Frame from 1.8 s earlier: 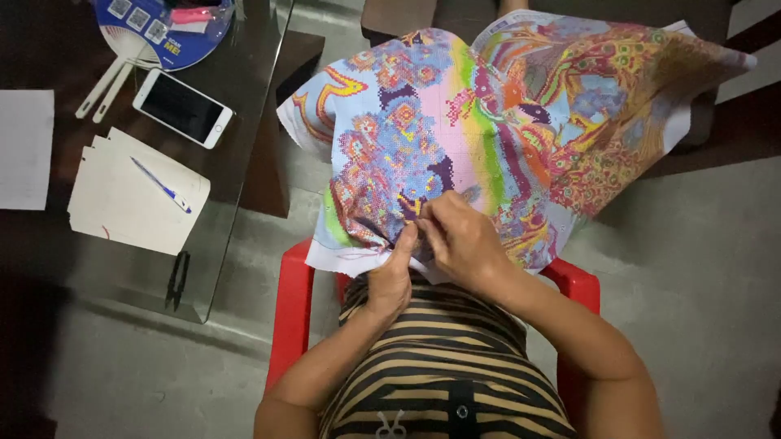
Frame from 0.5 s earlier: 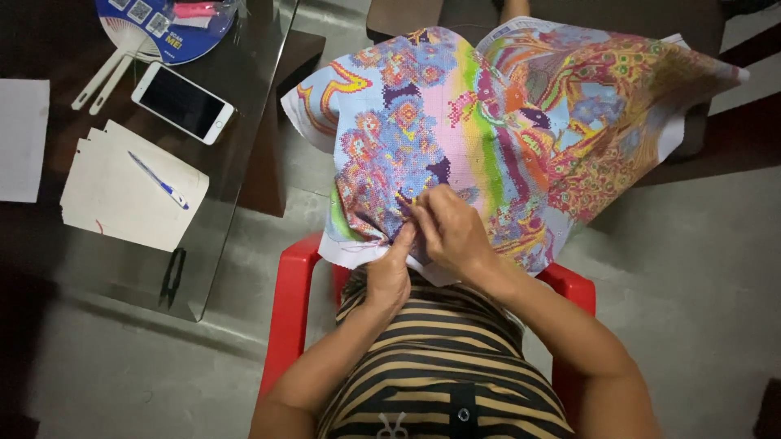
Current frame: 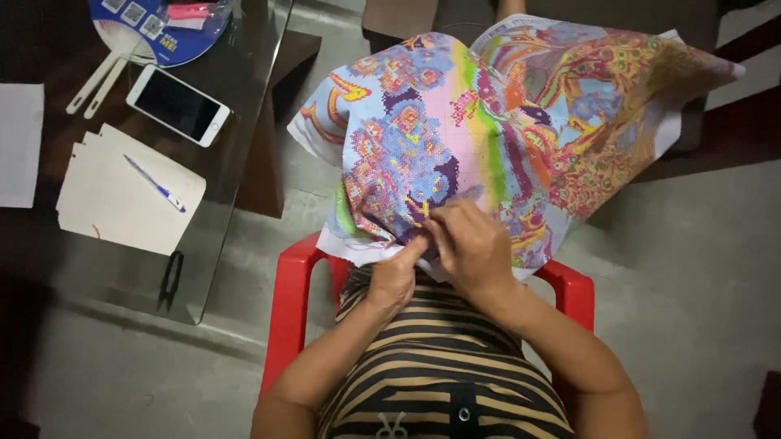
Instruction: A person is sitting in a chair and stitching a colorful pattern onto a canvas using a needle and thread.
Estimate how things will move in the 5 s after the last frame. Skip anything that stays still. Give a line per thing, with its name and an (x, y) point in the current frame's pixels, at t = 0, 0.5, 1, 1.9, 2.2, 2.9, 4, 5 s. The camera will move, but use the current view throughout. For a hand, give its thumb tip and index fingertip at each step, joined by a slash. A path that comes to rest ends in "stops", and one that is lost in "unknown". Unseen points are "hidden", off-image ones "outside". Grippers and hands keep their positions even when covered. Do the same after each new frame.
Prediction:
needle with pink thread: (430, 215) (440, 168) (627, 92) (434, 230) (436, 207) (457, 225) (513, 150) (443, 227)
left hand: (435, 233)/(418, 210) (400, 228)/(403, 220) (402, 226)/(400, 224) (425, 234)/(422, 217) (422, 232)/(421, 217) (425, 234)/(419, 219) (431, 244)/(420, 228) (435, 228)/(424, 211)
right hand: (430, 220)/(433, 220) (453, 154)/(452, 159) (655, 73)/(653, 78) (439, 236)/(434, 224) (438, 210)/(437, 207) (468, 229)/(456, 228) (531, 120)/(525, 142) (450, 230)/(441, 226)

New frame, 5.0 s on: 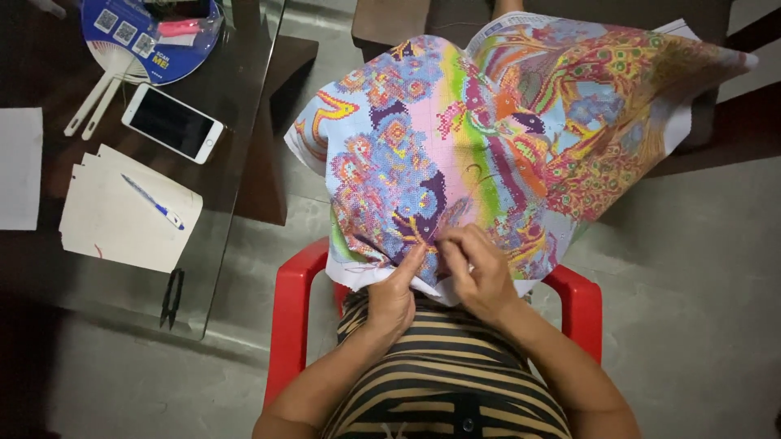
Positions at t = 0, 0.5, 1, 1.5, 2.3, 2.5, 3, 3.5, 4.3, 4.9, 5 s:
colorful cross-stitch canvas: (491, 152) (492, 155) (491, 153) (490, 152) (490, 155) (475, 160) (486, 158) (495, 178) stops
needle with pink thread: (437, 239) (433, 240) (446, 233) (469, 216) (679, 77) (695, 73) (754, 59) (716, 81) (716, 10) outside outside
left hand: (429, 240)/(418, 224) (425, 256)/(428, 241) (430, 247)/(424, 237) (426, 248)/(414, 232) (420, 247)/(406, 228) (411, 333)/(415, 312) (449, 232)/(440, 229) (648, 138)/(627, 154) outside outside outside
right hand: (444, 243)/(435, 238) (437, 245)/(436, 246) (447, 238)/(440, 242) (471, 230)/(471, 209) (707, 70)/(704, 70) (699, 67)/(714, 60) (768, 63)/(753, 80) outside/(759, 60) (724, 63)/(718, 54) (536, 155)/(508, 165) (614, 83)/(569, 96)

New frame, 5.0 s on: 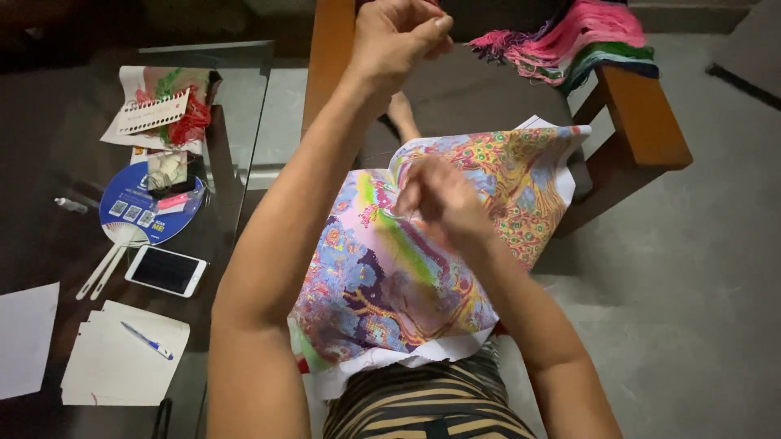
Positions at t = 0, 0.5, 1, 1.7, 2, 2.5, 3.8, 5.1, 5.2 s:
colorful cross-stitch canvas: (415, 250) (415, 250) (415, 250) (415, 250) (415, 250) (415, 250) (415, 250) (437, 252) (437, 249)
needle with pink thread: (427, 98) (460, 65) (463, 77) (487, 151) (455, 162) (448, 155) (456, 231) (457, 307) (456, 305)
left hand: (447, 19)/(443, 23) (472, 22)/(467, 25) (463, 46)/(459, 49) (478, 130)/(478, 130) (436, 132)/(432, 140) (400, 162)/(396, 162) (292, 335)/(284, 329) (394, 349)/(408, 329) (399, 336)/(414, 333)
right hand: (424, 168)/(408, 180) (459, 104)/(454, 83) (466, 121)/(477, 89) (507, 163)/(510, 153) (479, 183)/(477, 179) (487, 138)/(493, 137) (467, 204)/(467, 212) (448, 357)/(440, 363) (454, 354)/(443, 364)

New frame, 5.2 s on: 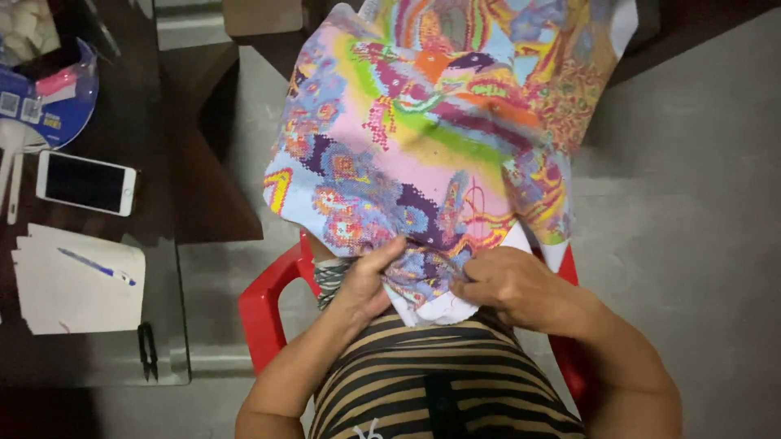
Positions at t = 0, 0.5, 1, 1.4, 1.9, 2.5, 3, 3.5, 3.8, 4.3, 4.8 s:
needle with pink thread: (473, 226) (454, 212) (437, 199) (449, 220) (439, 242) (436, 240) (430, 243) (418, 249) stops
left hand: (399, 251)/(417, 244) (410, 251)/(421, 245) (417, 250)/(421, 242) (405, 250)/(416, 251) (413, 250)/(423, 249) (411, 250)/(419, 251) (412, 255)/(421, 253) (403, 257)/(415, 258) stops
right hand: (470, 287)/(455, 293) (409, 208)/(404, 179) (426, 205)/(428, 179) (441, 249)/(446, 225) (446, 247)/(436, 245) (443, 249)/(435, 249) (440, 252)/(433, 251) (428, 255)/(420, 255) stops

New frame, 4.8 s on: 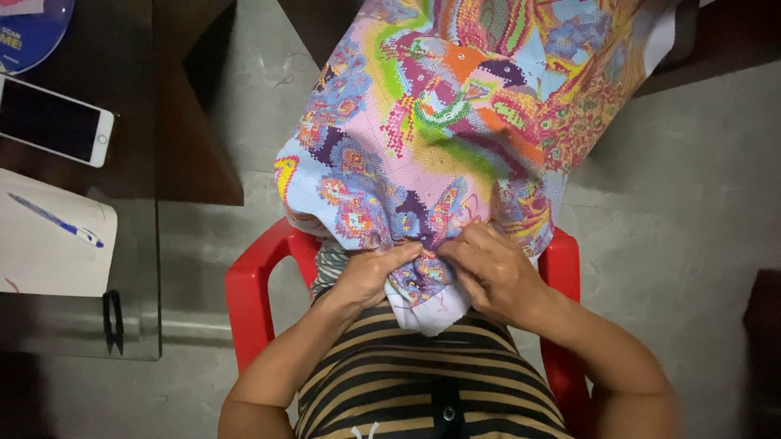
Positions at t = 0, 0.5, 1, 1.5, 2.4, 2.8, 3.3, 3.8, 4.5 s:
needle with pink thread: (438, 249) (432, 249) (430, 250) (429, 252) (426, 252) (431, 257) (420, 265) (554, 230) (412, 257)
left hand: (415, 251)/(426, 245) (406, 250)/(413, 247) (395, 258)/(404, 247) (398, 263)/(416, 256) (410, 256)/(423, 252) (417, 269)/(426, 262) (411, 265)/(416, 259) (407, 257)/(409, 250) (397, 263)/(402, 256)
right hand: (453, 258)/(438, 253) (450, 256)/(431, 256) (435, 252)/(429, 255) (436, 252)/(427, 256) (434, 250)/(420, 254) (436, 261)/(431, 254) (426, 281)/(416, 267) (676, 252)/(605, 248) (428, 267)/(413, 261)

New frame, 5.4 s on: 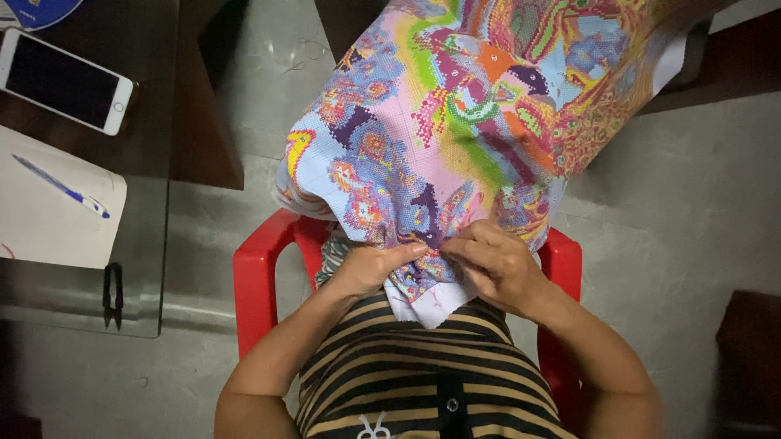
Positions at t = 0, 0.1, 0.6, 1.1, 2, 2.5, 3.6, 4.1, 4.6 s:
needle with pink thread: (441, 248) (440, 247) (439, 247) (436, 249) (428, 244) (522, 263) (442, 248) stops
right hand: (450, 252)/(442, 252) (453, 252)/(443, 254) (454, 251)/(441, 251) (443, 249)/(434, 250) (429, 264)/(418, 250) (592, 293)/(602, 263) (457, 260)/(446, 256) stops

